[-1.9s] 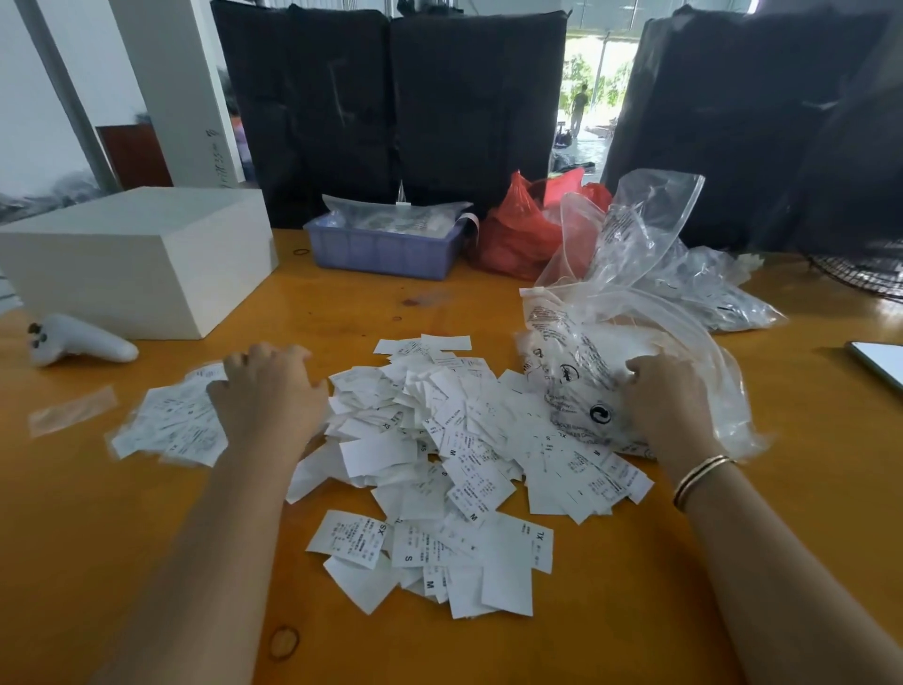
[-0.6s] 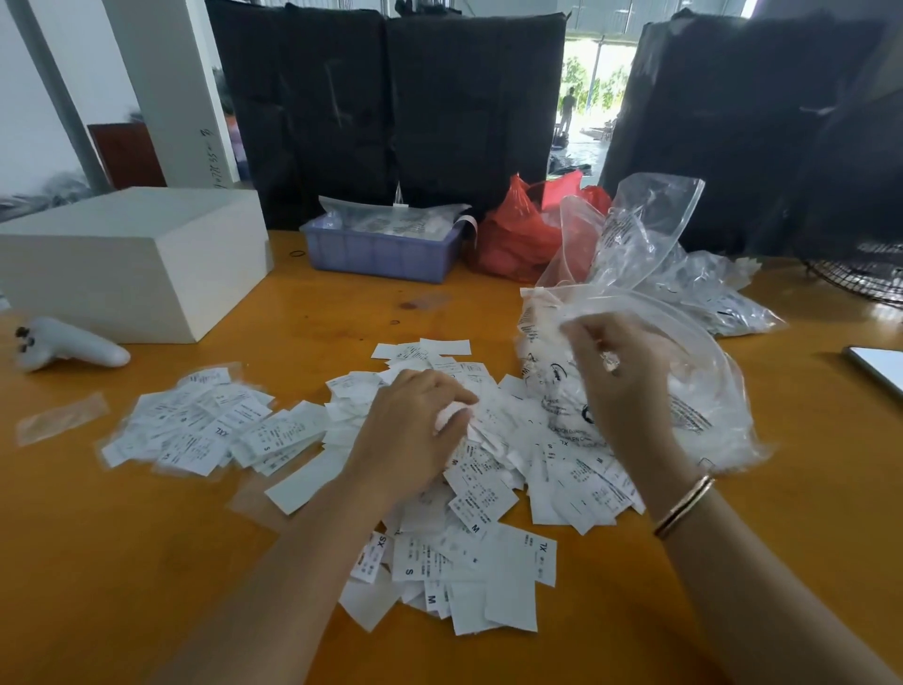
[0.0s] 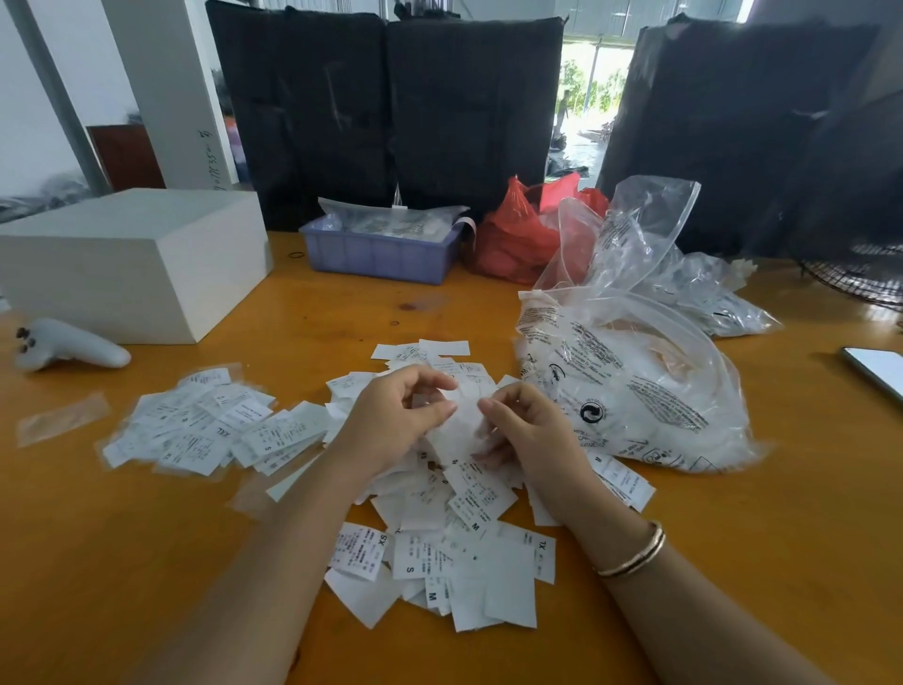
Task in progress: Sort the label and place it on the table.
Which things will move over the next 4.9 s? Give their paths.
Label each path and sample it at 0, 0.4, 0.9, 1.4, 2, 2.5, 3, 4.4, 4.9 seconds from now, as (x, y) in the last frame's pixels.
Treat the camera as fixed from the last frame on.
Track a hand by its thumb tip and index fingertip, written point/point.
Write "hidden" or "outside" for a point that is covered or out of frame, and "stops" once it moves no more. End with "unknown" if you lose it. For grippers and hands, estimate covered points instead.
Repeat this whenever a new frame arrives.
small clear plastic sleeve: (463, 419) (446, 396) (441, 398) (434, 401) (450, 402) (457, 392) (452, 391) (454, 391) (449, 380)
white printed size label: hidden hidden hidden hidden (480, 442) (498, 378) (491, 386) (503, 390) (508, 386)
left hand: (455, 402)/(458, 384) (434, 384)/(444, 365) (429, 388)/(447, 367) (430, 385)/(439, 368) (445, 392)/(450, 369) (452, 391)/(459, 360) (457, 388)/(466, 366) (452, 388)/(458, 363) (452, 373)/(452, 351)
right hand: (478, 397)/(484, 410) (612, 326)/(619, 326) (467, 423)/(452, 420) (457, 420)/(468, 445) (460, 433)/(471, 440) (495, 392)/(496, 375) (496, 390)/(494, 389) (501, 395)/(500, 375) (506, 393)/(506, 374)

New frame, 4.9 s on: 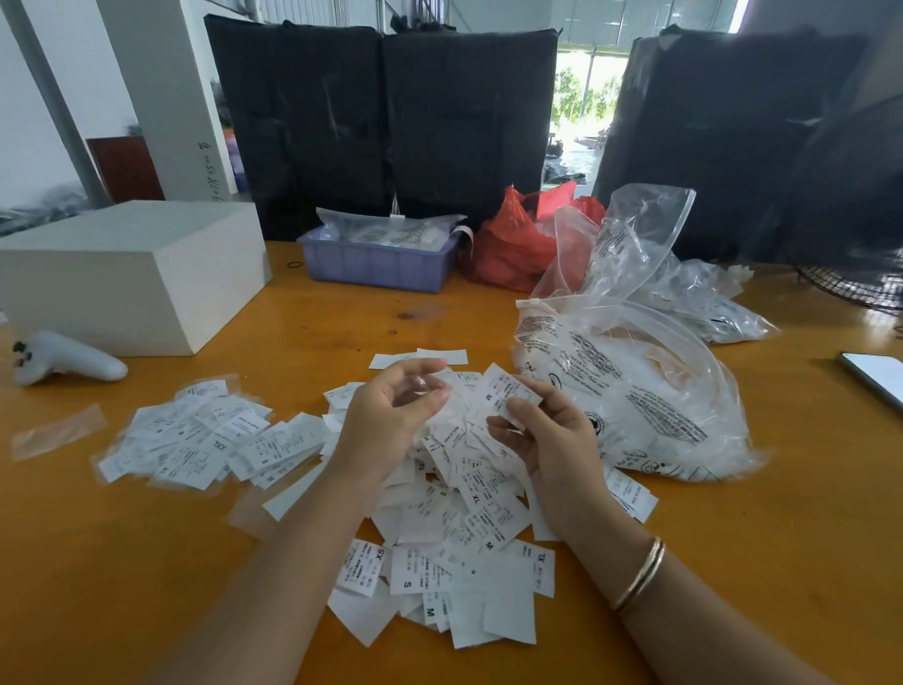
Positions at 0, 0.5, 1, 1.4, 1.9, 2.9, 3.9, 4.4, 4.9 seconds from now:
small clear plastic sleeve: (446, 391) (450, 394) (450, 395) (450, 395) (449, 394) (448, 396) (454, 424) (350, 396) hidden
white printed size label: (505, 397) (488, 404) (481, 408) (481, 410) (490, 399) (479, 415) (451, 427) (350, 396) hidden
left hand: (449, 384)/(449, 362) (452, 383)/(454, 363) (452, 383)/(454, 363) (444, 382)/(446, 365) (452, 384)/(448, 362) (457, 387)/(455, 363) (461, 400)/(461, 375) (362, 371)/(373, 365) (338, 394)/(345, 372)
right hand: (503, 403)/(503, 384) (486, 409)/(488, 391) (482, 413)/(479, 404) (489, 408)/(481, 403) (490, 404)/(495, 401) (476, 417)/(473, 416) (473, 413)/(468, 408) (576, 348)/(560, 336) (630, 399)/(610, 369)

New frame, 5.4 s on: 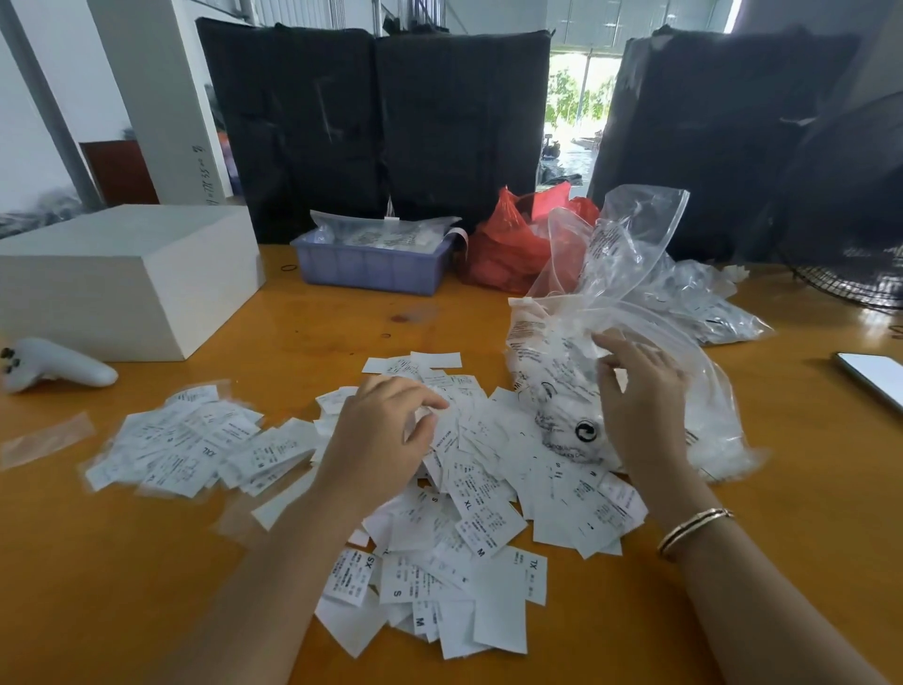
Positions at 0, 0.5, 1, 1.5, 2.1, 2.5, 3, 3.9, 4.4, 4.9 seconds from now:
small clear plastic sleeve: (598, 356) (468, 425) (455, 422) (406, 383) (405, 383) (427, 398) (445, 408) (444, 407) (452, 420) (442, 415)
white printed size label: hidden hidden hidden (474, 486) (474, 418) (497, 415) (482, 425) (473, 428) (476, 426) (442, 415)
left hand: (432, 409)/(446, 400) (469, 415)/(465, 418) (447, 411)/(447, 409) (416, 383)/(422, 375) (412, 376)/(405, 376) (438, 393)/(438, 377) (449, 404)/(454, 388) (448, 400)/(444, 382) (457, 406)/(455, 392) (460, 409)/(455, 391)
right hand: (604, 365)/(597, 335) (476, 425)/(473, 384) (474, 425)/(461, 429) (451, 494)/(447, 473) (465, 420)/(468, 412) (486, 403)/(493, 372) (474, 410)/(472, 393) (469, 414)/(464, 397) (469, 416)/(483, 358) (464, 418)/(469, 391)

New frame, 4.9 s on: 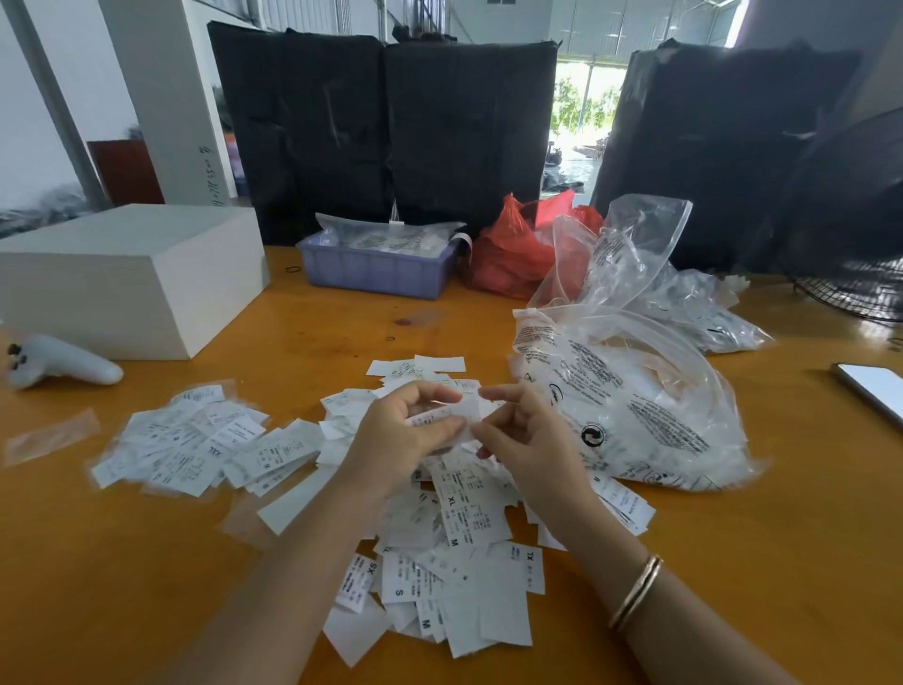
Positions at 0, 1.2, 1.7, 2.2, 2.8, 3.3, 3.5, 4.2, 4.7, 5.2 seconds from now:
small clear plastic sleeve: hidden hidden (620, 372) (469, 405) (461, 435) (471, 422) (447, 408) (411, 377) (412, 372) (424, 379)
left hand: (466, 413)/(462, 395) (427, 414)/(439, 404) (482, 454)/(493, 450) (461, 404)/(475, 410) (473, 408)/(457, 430) (464, 409)/(470, 407) (443, 392)/(448, 396) (419, 383)/(413, 361) (426, 380)/(417, 374) (439, 386)/(426, 373)
right hand: (470, 422)/(476, 395) (626, 398)/(622, 417) (619, 370)/(621, 377) (482, 416)/(463, 417) (485, 416)/(470, 424) (479, 413)/(473, 418) (480, 419)/(462, 418) (451, 462)/(460, 458) (452, 438)/(452, 457) (461, 432)/(466, 452)

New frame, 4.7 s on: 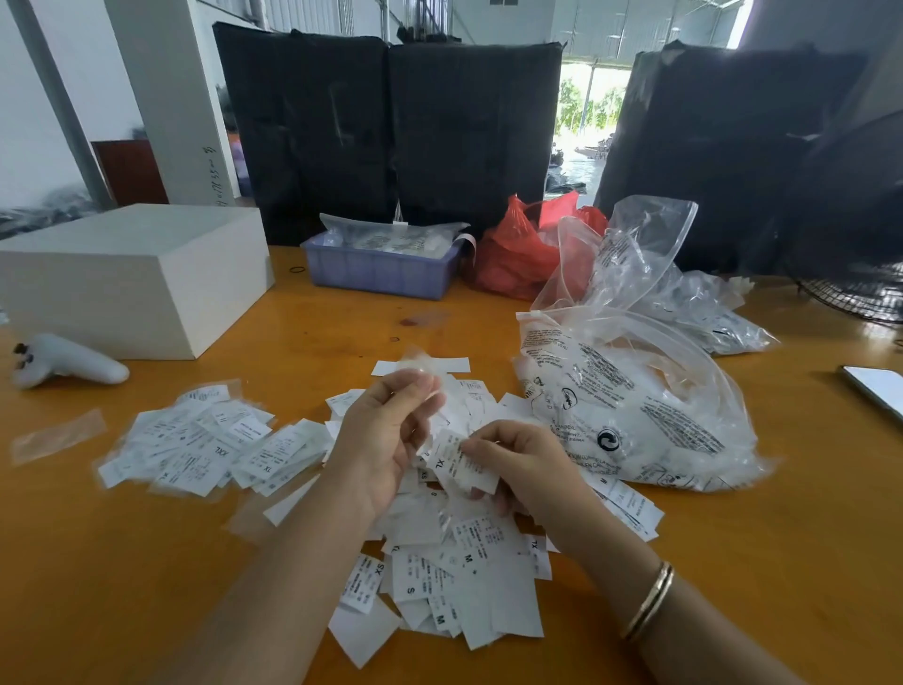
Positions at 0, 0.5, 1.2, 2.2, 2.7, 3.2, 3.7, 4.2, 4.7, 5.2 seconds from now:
small clear plastic sleeve: (419, 373) (431, 380) (445, 392) (451, 396) (450, 384) (438, 385) (443, 380) (437, 392) (449, 405) (461, 422)
white printed size label: (464, 463) (480, 454) (506, 417) (488, 426) (497, 437) (478, 455) (486, 458) (484, 470) (495, 437) (491, 429)
left hand: (434, 381)/(424, 375) (446, 387)/(433, 374) (470, 406)/(449, 364) (466, 401)/(455, 374) (473, 404)/(453, 357) (466, 398)/(453, 369) (462, 391)/(463, 388) (456, 385)/(456, 395) (468, 397)/(467, 396) (483, 415)/(478, 400)
right hand: (459, 439)/(460, 458) (468, 433)/(474, 453) (508, 400)/(505, 416) (486, 415)/(488, 425) (493, 410)/(481, 430) (471, 429)/(467, 449) (477, 425)/(478, 450) (474, 441)/(478, 466) (492, 417)/(493, 438) (485, 410)/(488, 408)

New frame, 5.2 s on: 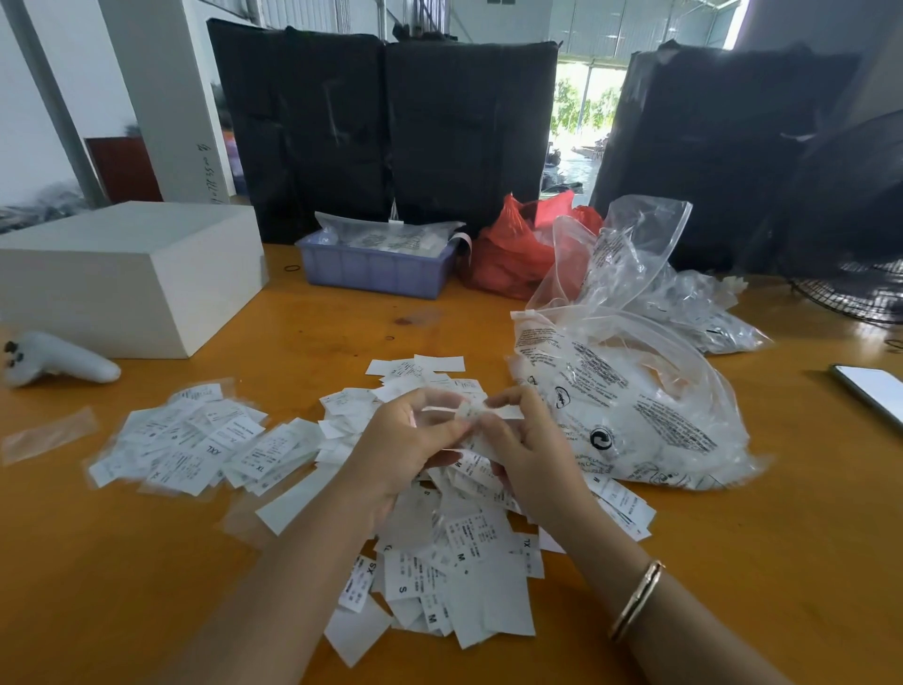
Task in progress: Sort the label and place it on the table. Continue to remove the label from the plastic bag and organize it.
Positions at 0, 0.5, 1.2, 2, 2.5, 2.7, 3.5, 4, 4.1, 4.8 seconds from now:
small clear plastic sleeve: (454, 421) (452, 411) (215, 395) hidden hidden hidden hidden hidden hidden hidden
white printed size label: (484, 428) (446, 407) (215, 401) hidden hidden hidden hidden hidden hidden hidden
small clear plastic sleeve: hidden hidden hidden (623, 390) (501, 378) (479, 411) (439, 392) (448, 394) (456, 397) (473, 416)
white printed size label: hidden hidden hidden hidden hidden hidden (490, 459) (518, 406) (512, 403) (534, 397)
left hand: (476, 414)/(472, 399) (472, 415)/(467, 402) (271, 412)/(210, 367) (486, 458)/(500, 456) (489, 407)/(494, 388) (480, 396)/(479, 405) (432, 390)/(432, 367) (445, 396)/(432, 364) (446, 396)/(446, 371) (470, 418)/(480, 405)
right hand: (478, 409)/(481, 407) (471, 418)/(487, 392) (641, 392)/(626, 371) (620, 381)/(618, 390) (513, 396)/(522, 398) (481, 420)/(502, 418) (469, 457)/(464, 436) (529, 412)/(518, 406) (528, 412)/(512, 405) (523, 398)/(552, 362)

